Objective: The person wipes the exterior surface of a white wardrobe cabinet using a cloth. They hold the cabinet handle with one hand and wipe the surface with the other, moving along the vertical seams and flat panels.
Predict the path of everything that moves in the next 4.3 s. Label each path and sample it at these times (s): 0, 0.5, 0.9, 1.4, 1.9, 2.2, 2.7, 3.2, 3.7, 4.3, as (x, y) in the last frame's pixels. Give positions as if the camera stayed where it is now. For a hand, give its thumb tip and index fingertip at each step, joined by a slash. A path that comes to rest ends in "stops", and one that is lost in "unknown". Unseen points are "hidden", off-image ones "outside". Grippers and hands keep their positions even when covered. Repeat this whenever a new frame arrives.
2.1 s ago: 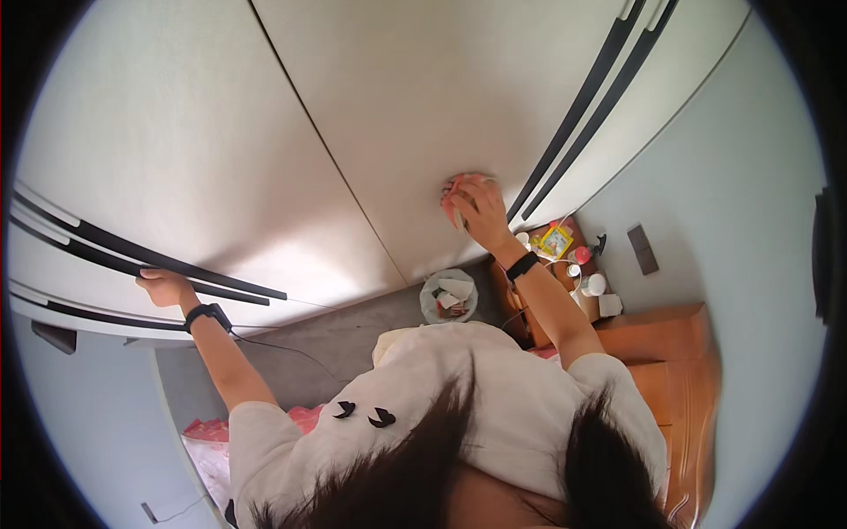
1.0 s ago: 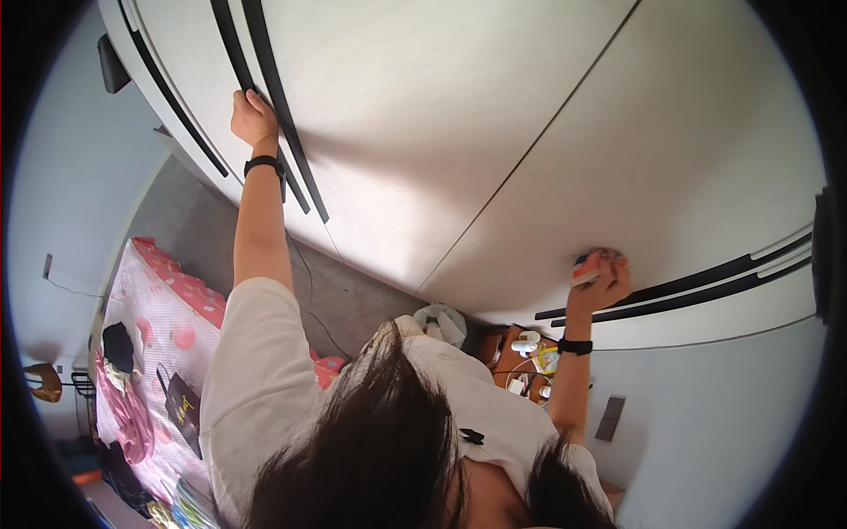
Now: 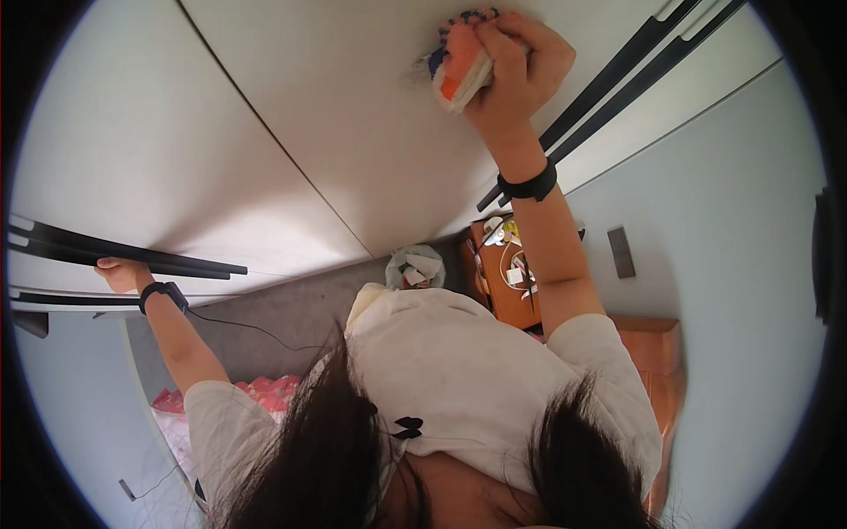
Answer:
orange, white and blue cloth: (459, 63) (437, 174) (477, 150) (469, 138) (479, 134) (463, 166) (503, 81) (456, 151) (514, 57) (452, 166)
right hand: (460, 47)/(474, 33) (440, 171)/(439, 161) (474, 141)/(489, 134) (474, 121)/(481, 109) (473, 120)/(491, 107) (466, 152)/(468, 140) (495, 58)/(514, 46) (463, 134)/(470, 122) (514, 38)/(534, 21) (464, 150)/(463, 138)

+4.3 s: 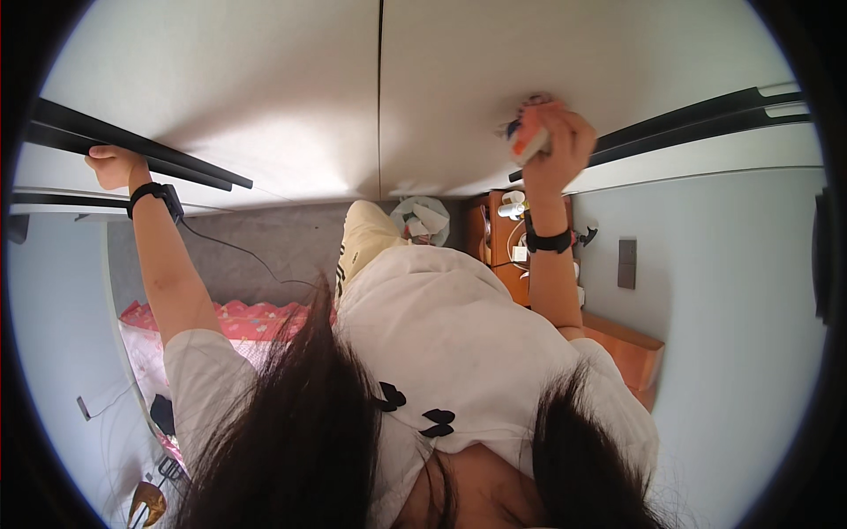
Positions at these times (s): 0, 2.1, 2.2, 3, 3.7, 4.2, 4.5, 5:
orange, white and blue cloth: (529, 131) (612, 85) (610, 84) (585, 91) (646, 95) (574, 99) (534, 133) (641, 85)
left hand: (90, 151)/(104, 153) (86, 156)/(102, 157) (86, 156)/(103, 157) (88, 154)/(105, 155) (92, 147)/(105, 150) (87, 137)/(79, 148) (88, 139)/(80, 149) (106, 160)/(96, 159)
right hand: (545, 119)/(552, 108) (608, 57)/(639, 60) (608, 58)/(638, 61) (575, 80)/(618, 68) (648, 75)/(677, 71) (570, 89)/(607, 82) (543, 137)/(562, 117) (652, 83)/(665, 67)

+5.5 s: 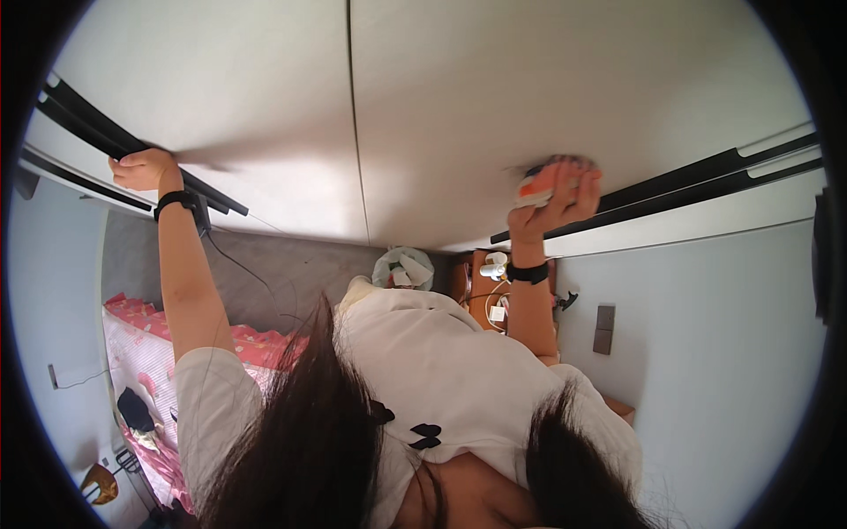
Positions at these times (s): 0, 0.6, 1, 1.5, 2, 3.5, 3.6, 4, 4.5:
orange, white and blue cloth: (543, 183) (615, 150) (507, 187) (608, 89) (465, 201) (671, 128) (661, 128) (521, 198) (685, 81)
right hand: (534, 184)/(565, 167) (626, 152)/(652, 136) (504, 194)/(505, 179) (621, 94)/(638, 63) (452, 213)/(447, 196) (683, 123)/(695, 108) (672, 112)/(686, 106) (515, 204)/(518, 190) (690, 104)/(708, 70)

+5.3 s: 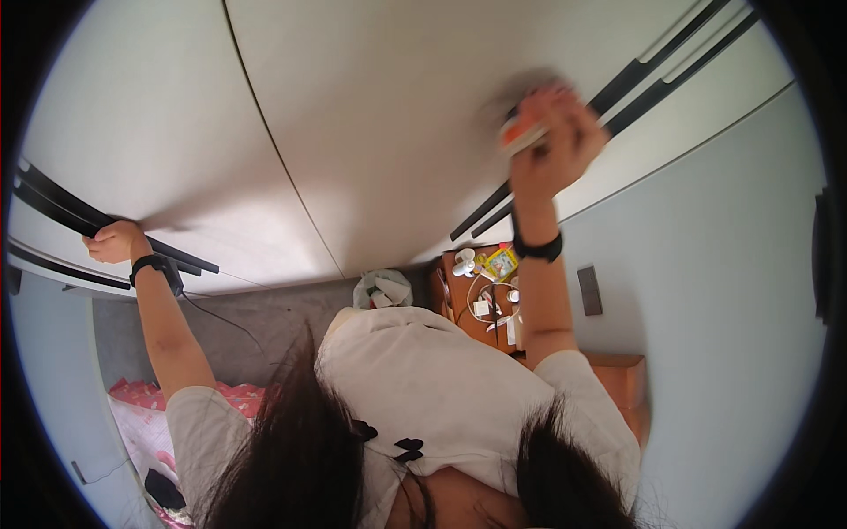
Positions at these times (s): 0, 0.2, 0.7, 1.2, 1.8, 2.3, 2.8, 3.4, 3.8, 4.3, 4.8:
orange, white and blue cloth: (532, 120) (595, 51) (465, 181) (511, 141) (556, 107) (499, 182) (592, 76) (517, 153) (542, 163) (558, 114) (507, 178)
left hand: (94, 237)/(86, 234) (95, 233)/(87, 230) (108, 241)/(103, 239) stops
right hand: (534, 114)/(536, 98) (599, 46)/(615, 27) (479, 182)/(475, 166) (521, 133)/(534, 118) (566, 95)/(587, 81) (506, 172)/(518, 158) (595, 69)/(620, 54) (521, 151)/(543, 136) (542, 153)/(566, 139) (564, 102)/(584, 90) (504, 168)/(522, 156)

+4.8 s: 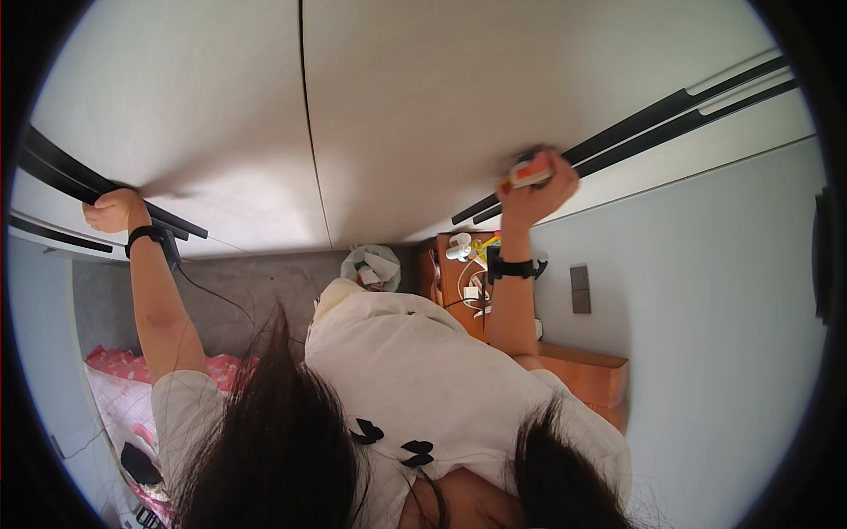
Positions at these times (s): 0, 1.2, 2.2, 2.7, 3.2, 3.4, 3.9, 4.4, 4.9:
orange, white and blue cloth: (529, 171) (619, 151) (511, 180) (513, 176) (629, 111) (606, 123) (513, 178) (574, 136) (507, 178)
right hand: (528, 160)/(548, 151) (623, 131)/(652, 133) (507, 172)/(527, 164) (508, 176)/(533, 162) (628, 105)/(658, 101) (607, 111)/(632, 110) (517, 170)/(535, 161) (572, 120)/(607, 121) (509, 180)/(527, 163)

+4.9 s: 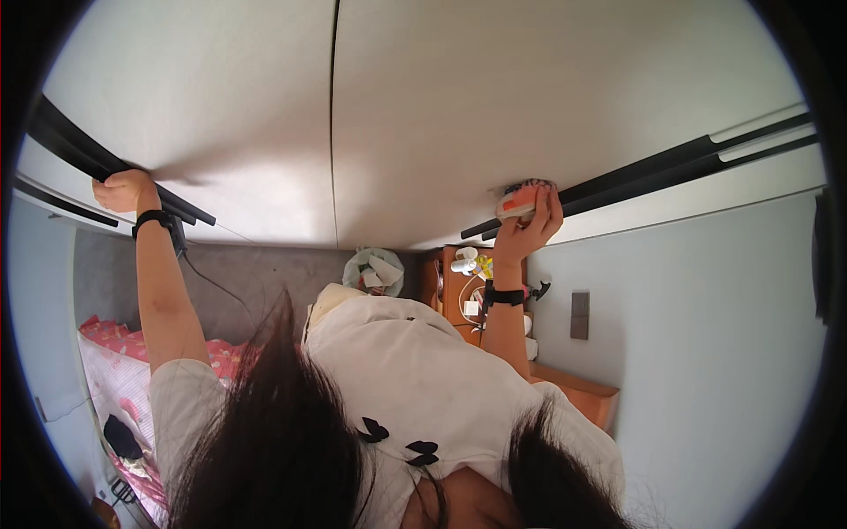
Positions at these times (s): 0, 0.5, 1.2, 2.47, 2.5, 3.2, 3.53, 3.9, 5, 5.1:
orange, white and blue cloth: (520, 201) (581, 173) (551, 206) (529, 165) (519, 169) (470, 166) (408, 195) (390, 203) (383, 119) (387, 78)
right hand: (522, 203)/(542, 188) (587, 166)/(607, 157) (553, 196)/(563, 182) (539, 176)/(551, 161) (532, 173)/(542, 158) (477, 162)/(473, 145) (407, 199)/(400, 187) (389, 214)/(380, 202) (392, 119)/(366, 105) (408, 81)/(384, 51)

